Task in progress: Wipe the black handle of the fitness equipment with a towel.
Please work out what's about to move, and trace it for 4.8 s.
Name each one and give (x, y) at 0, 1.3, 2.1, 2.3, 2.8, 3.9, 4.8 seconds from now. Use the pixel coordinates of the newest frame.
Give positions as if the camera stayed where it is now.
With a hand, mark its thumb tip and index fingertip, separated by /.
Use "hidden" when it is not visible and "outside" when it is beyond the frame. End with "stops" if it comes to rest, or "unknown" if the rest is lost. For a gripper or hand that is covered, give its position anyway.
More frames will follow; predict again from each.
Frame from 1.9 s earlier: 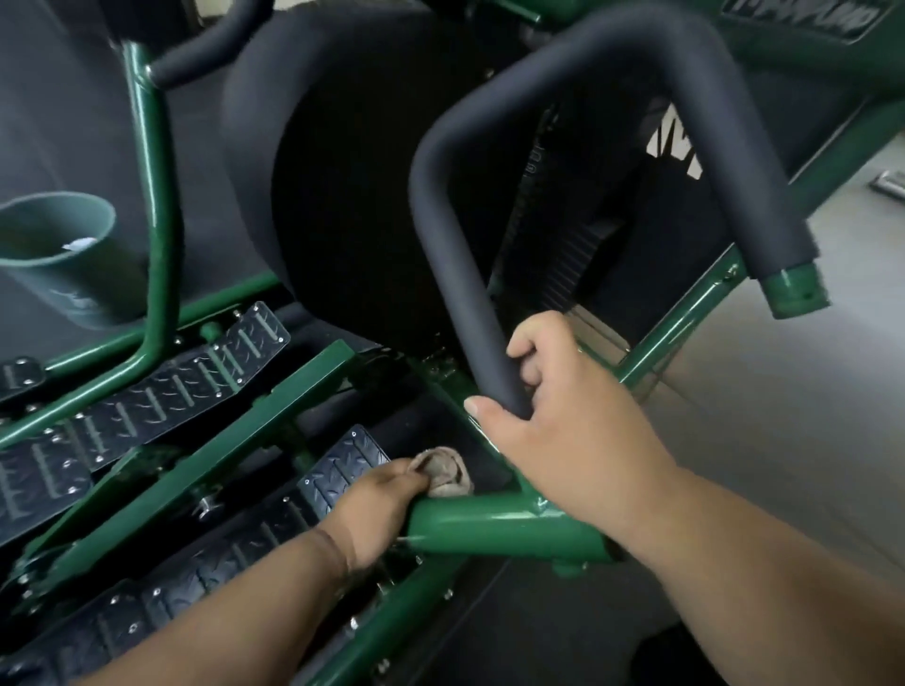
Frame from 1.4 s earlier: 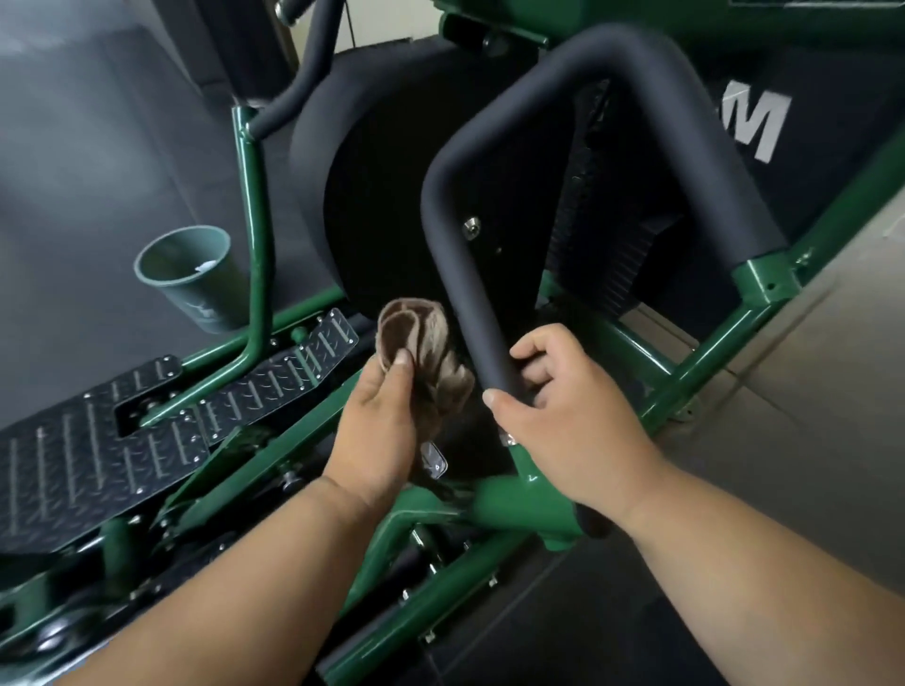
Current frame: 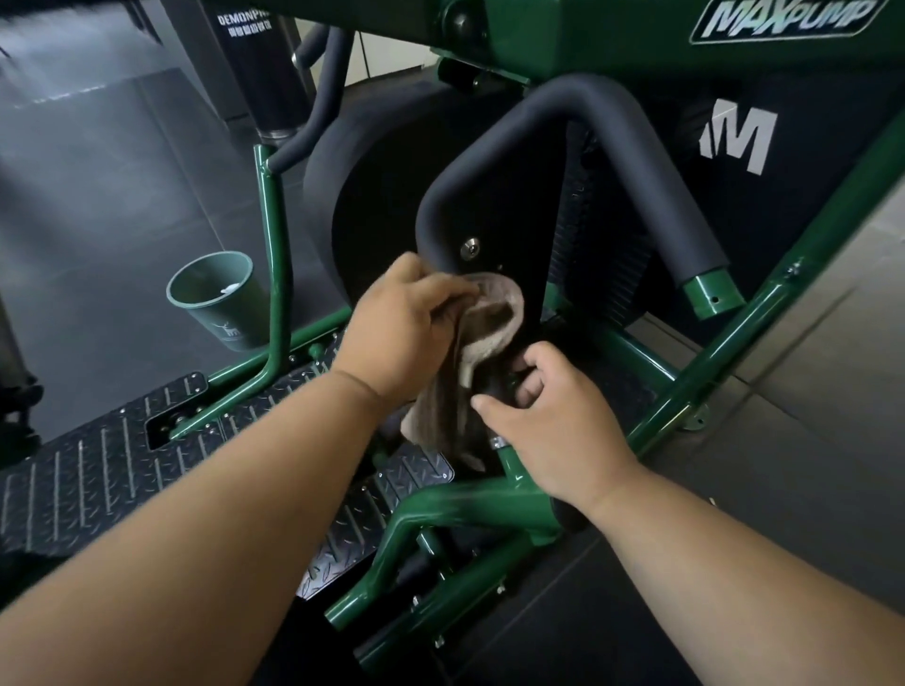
beige towel: (464, 361) (499, 372) (496, 381) (468, 395) (473, 374) (438, 233) (593, 104)
left hand: (461, 299)/(471, 282) (490, 377)/(506, 368) (477, 382)/(505, 384) (444, 365)/(435, 355) (505, 374)/(498, 379) (422, 224)/(424, 220) (661, 181)/(696, 165)
right hand: (477, 395)/(512, 374) (480, 402)/(520, 315) (485, 403)/(518, 311) (485, 402)/(490, 349) (515, 403)/(540, 423) (498, 391)/(514, 358) (495, 388)/(514, 370)

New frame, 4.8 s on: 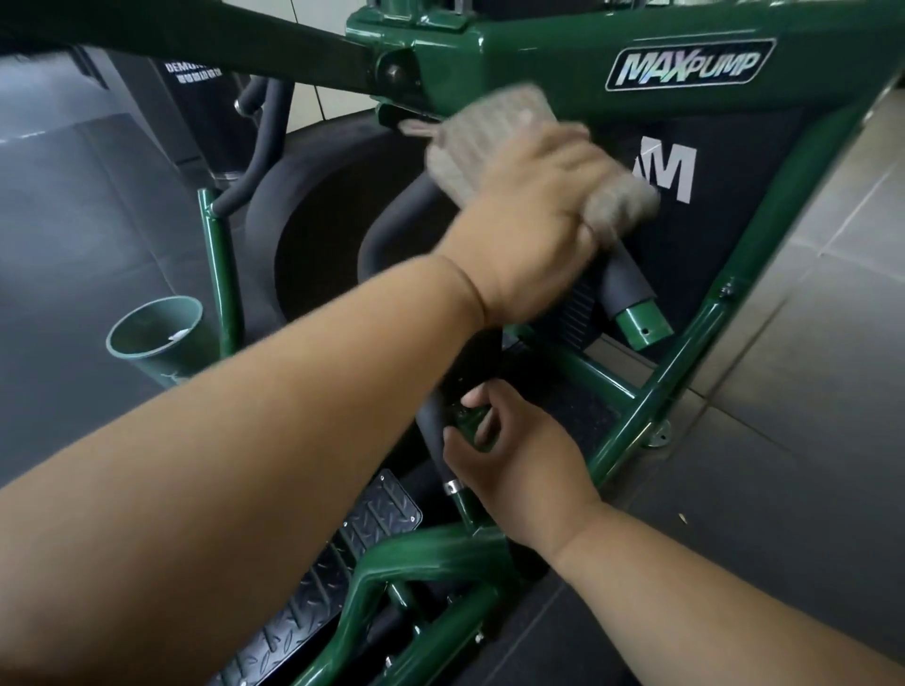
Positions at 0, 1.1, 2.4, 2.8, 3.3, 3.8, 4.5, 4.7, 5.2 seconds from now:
beige towel: (516, 149) hidden (513, 114) (517, 117) (431, 201) (383, 211) (405, 222) (396, 246) (438, 339)
right hand: (446, 430)/(465, 409) (453, 427)/(468, 422) (446, 429)/(474, 454) (445, 429)/(474, 454) (442, 430)/(456, 440) (431, 426)/(454, 435) (427, 428)/(463, 445) (430, 427)/(466, 451) (429, 430)/(460, 383)

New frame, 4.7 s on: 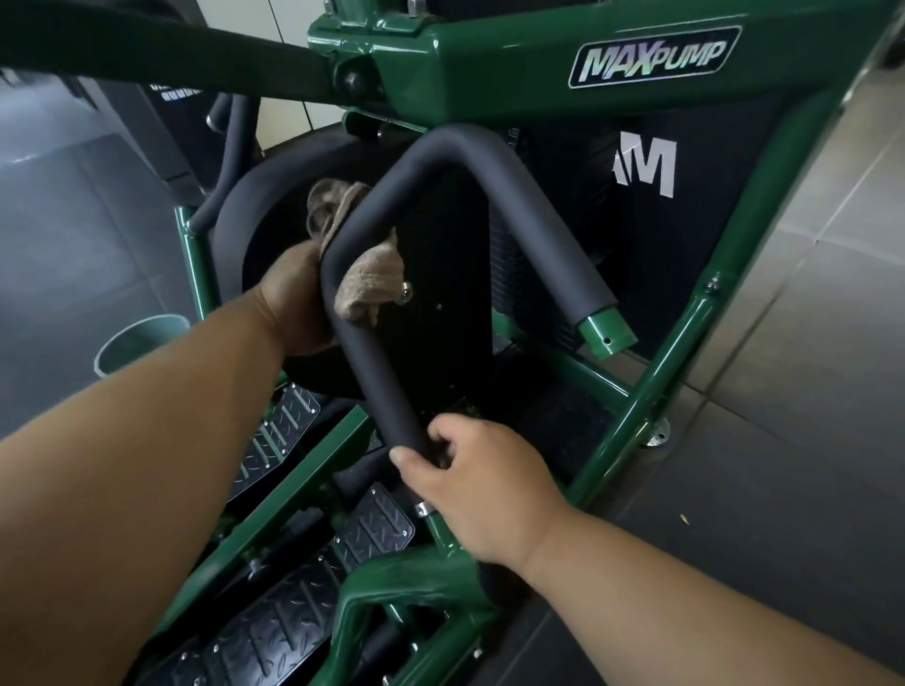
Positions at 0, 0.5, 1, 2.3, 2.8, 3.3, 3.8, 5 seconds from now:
beige towel: (362, 257) (406, 353) (430, 387) (416, 489) (413, 475) (347, 320) (357, 265) (554, 300)
left hand: (343, 238)/(373, 257) (394, 354)/(432, 374) (387, 381)/(406, 411) (331, 284)/(338, 262) (330, 285)/(337, 262) (334, 291)/(344, 266) stops
right hand: (395, 448)/(435, 471) (394, 451)/(429, 399) (448, 414)/(433, 398) (426, 501)/(386, 479) (404, 464)/(399, 422) (357, 308)/(355, 306) (381, 261)/(383, 254) (544, 258)/(512, 241)

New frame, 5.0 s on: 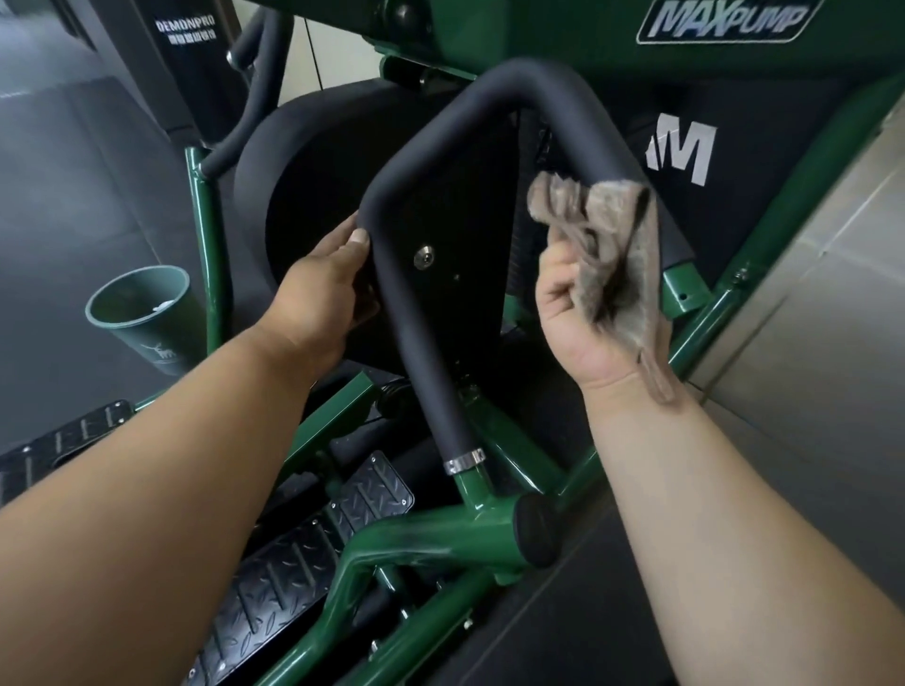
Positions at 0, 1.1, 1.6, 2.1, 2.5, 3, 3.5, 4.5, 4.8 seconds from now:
beige towel: (608, 262) (691, 334) (667, 302) (647, 313) (652, 332) (510, 460) (502, 461) (486, 458) (479, 454)
left hand: (363, 238)/(372, 216) (369, 271)/(424, 309) (371, 271)/(427, 310) (370, 274)/(428, 314) (370, 274)/(427, 314) (373, 272)/(428, 314) (390, 298)/(428, 323) (391, 298)/(426, 326) (400, 298)/(429, 325)
right hand: (608, 213)/(567, 197) (682, 396)/(747, 300) (646, 309)/(709, 263) (638, 313)/(671, 275) (642, 340)/(670, 298) (507, 464)/(484, 452) (490, 467)/(486, 458) (462, 502)/(439, 500) (457, 514)/(454, 464)

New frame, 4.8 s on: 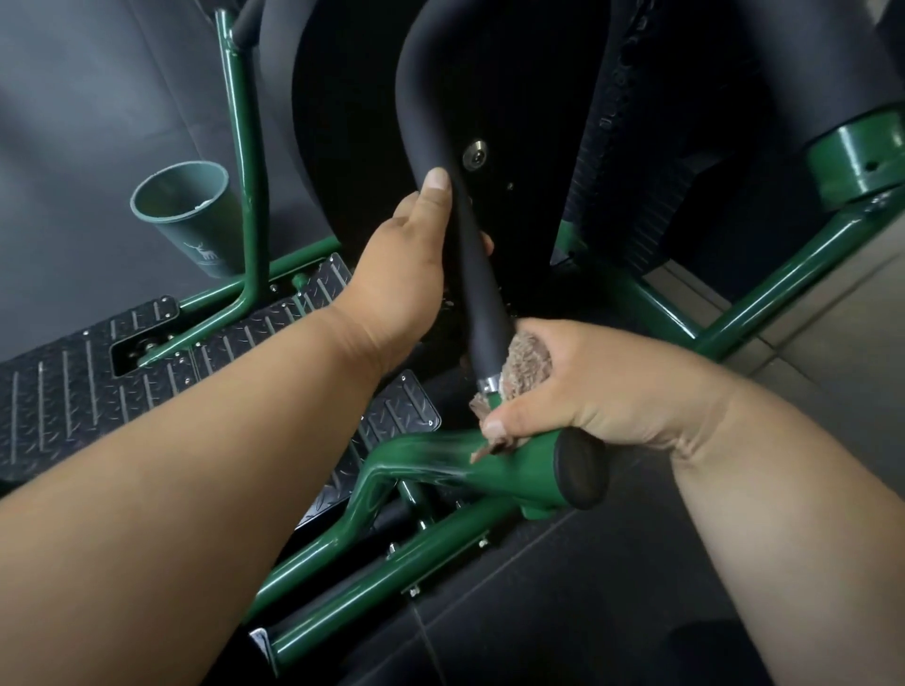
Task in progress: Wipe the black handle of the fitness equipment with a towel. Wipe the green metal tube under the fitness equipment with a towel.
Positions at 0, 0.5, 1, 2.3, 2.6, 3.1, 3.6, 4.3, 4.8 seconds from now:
beige towel: (519, 375) (522, 360) (525, 369) (532, 408) (522, 454) (492, 463) (592, 451) (549, 414) (467, 398)
left hand: (442, 176)/(475, 220) (437, 188)/(474, 223) (437, 189)/(472, 227) (462, 431)/(489, 437) (461, 425)/(490, 429) (450, 417)/(484, 431) (465, 415)/(493, 438) (460, 413)/(486, 440) (452, 409)/(483, 390)
right hand: (487, 437)/(489, 384) (470, 383)/(484, 305) (490, 412)/(477, 346) (532, 409)/(523, 369) (498, 489)/(478, 439) (506, 527)/(500, 533) (585, 488)/(607, 443) (559, 412)/(547, 417) (500, 398)/(488, 369)

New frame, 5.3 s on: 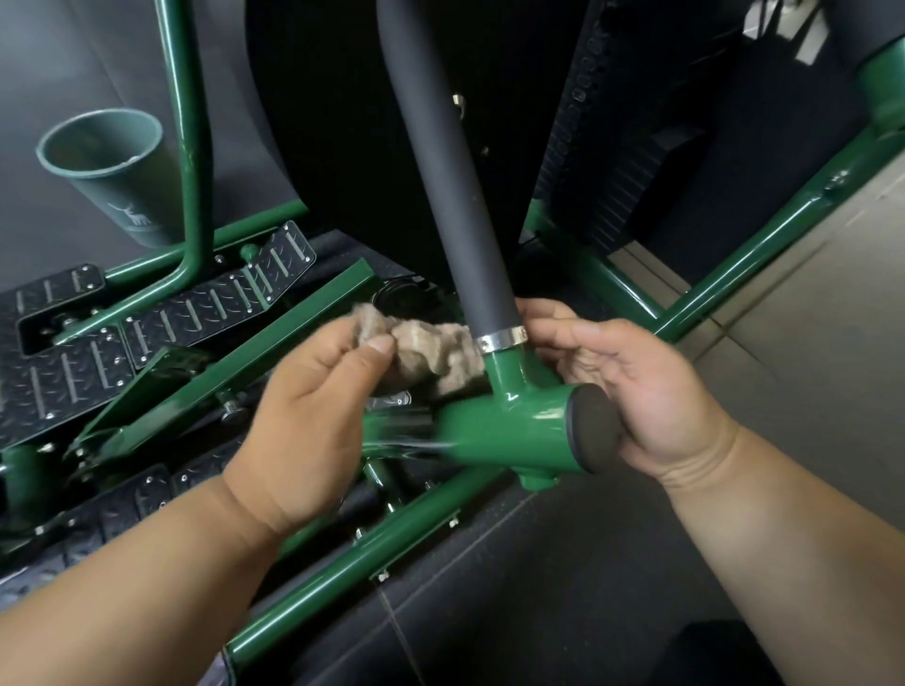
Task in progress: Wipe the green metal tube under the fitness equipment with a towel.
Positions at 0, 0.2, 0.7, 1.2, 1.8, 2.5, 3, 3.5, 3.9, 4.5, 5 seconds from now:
beige towel: (421, 354) (443, 366) (446, 377) (467, 410) (449, 426) (348, 410) (386, 403) (417, 484) (448, 471) (406, 476) (406, 461)
left hand: (384, 342)/(418, 349) (446, 374)/(459, 390) (457, 375)/(458, 409) (471, 365)/(494, 381) (467, 379)/(484, 396) (349, 423)/(361, 426) (393, 399)/(407, 411) (463, 435)/(446, 452) (490, 398)/(502, 419) (360, 400)/(385, 402) (333, 420)/(364, 427)
right hand: (548, 334)/(499, 322) (543, 333)/(505, 313) (562, 346)/(507, 348) (540, 293)/(508, 325) (527, 332)/(512, 360) (520, 333)/(486, 342) (526, 337)/(485, 353) (524, 341)/(492, 355) (493, 391)/(507, 393) (450, 427)/(412, 432) (454, 425)/(414, 429)

